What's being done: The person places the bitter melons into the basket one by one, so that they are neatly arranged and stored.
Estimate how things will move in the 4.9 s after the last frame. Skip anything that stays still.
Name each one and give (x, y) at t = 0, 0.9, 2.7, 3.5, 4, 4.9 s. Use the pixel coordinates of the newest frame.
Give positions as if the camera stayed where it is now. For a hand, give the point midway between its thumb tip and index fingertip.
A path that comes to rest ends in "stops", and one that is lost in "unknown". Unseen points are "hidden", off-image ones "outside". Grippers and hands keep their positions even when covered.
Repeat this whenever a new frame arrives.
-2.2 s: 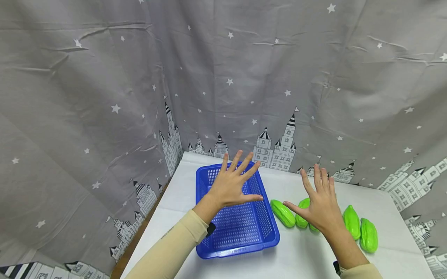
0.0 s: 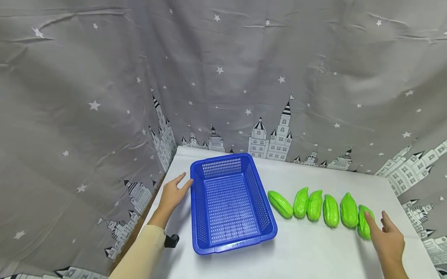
green bitter melon: (365, 222) (367, 222) hidden (240, 167) (226, 177) (208, 189)
left hand: (181, 175) (185, 186) stops
right hand: (370, 212) (361, 229) unknown

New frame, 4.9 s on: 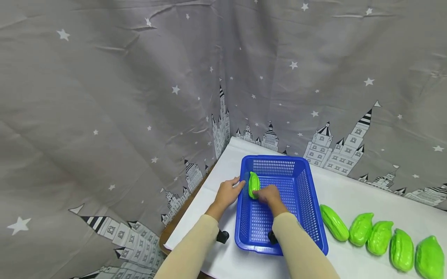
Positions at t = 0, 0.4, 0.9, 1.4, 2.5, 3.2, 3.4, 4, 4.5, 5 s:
green bitter melon: (430, 258) (430, 258) (430, 258) (430, 258) (430, 258) (432, 251) (431, 252) (442, 248) (397, 218) (360, 193)
right hand: (250, 193) (250, 194) (253, 192) (259, 171) (427, 211) (425, 256) (420, 260) (428, 257) unknown

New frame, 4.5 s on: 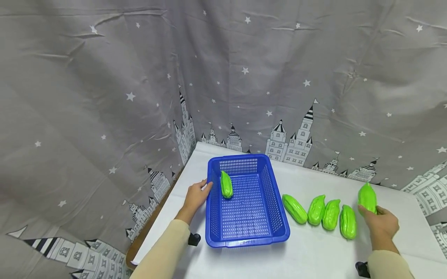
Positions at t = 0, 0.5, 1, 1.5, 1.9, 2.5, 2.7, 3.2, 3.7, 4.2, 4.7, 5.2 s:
green bitter melon: (340, 197) (311, 180) (279, 161) (257, 166) (245, 176) (234, 185) stops

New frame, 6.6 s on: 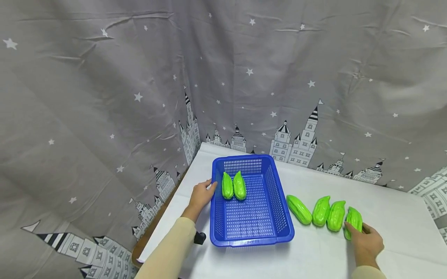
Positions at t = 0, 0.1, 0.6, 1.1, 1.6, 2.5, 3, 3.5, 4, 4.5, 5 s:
green bitter melon: (353, 222) (354, 221) (360, 209) (330, 185) (288, 168) (252, 185) stops
right hand: (347, 224) (348, 222) (353, 209) (323, 185) (283, 169) (247, 185) (247, 187) (247, 189) (246, 178) (259, 165) (314, 167)

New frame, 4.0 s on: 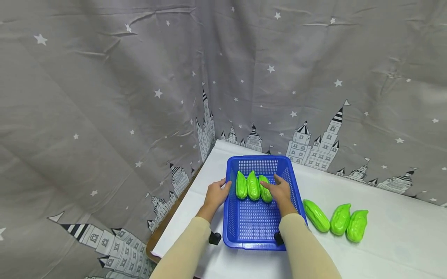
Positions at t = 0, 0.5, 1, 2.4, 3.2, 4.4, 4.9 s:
green bitter melon: (357, 226) (357, 226) (357, 226) (357, 226) (358, 223) (350, 191) (320, 178)
right hand: (261, 179) (275, 167) (335, 172) (357, 224) (350, 224) (343, 194) (312, 180)

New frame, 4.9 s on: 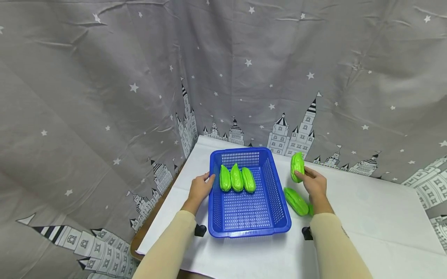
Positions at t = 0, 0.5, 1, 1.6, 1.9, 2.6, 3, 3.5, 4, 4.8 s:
green bitter melon: (298, 167) (270, 162) (257, 168) (259, 177) (258, 177) (258, 179) (261, 183) stops
right hand: (291, 169) (265, 165) (252, 169) (252, 178) (252, 178) (250, 176) (251, 165) (284, 159) (319, 175) (313, 203)

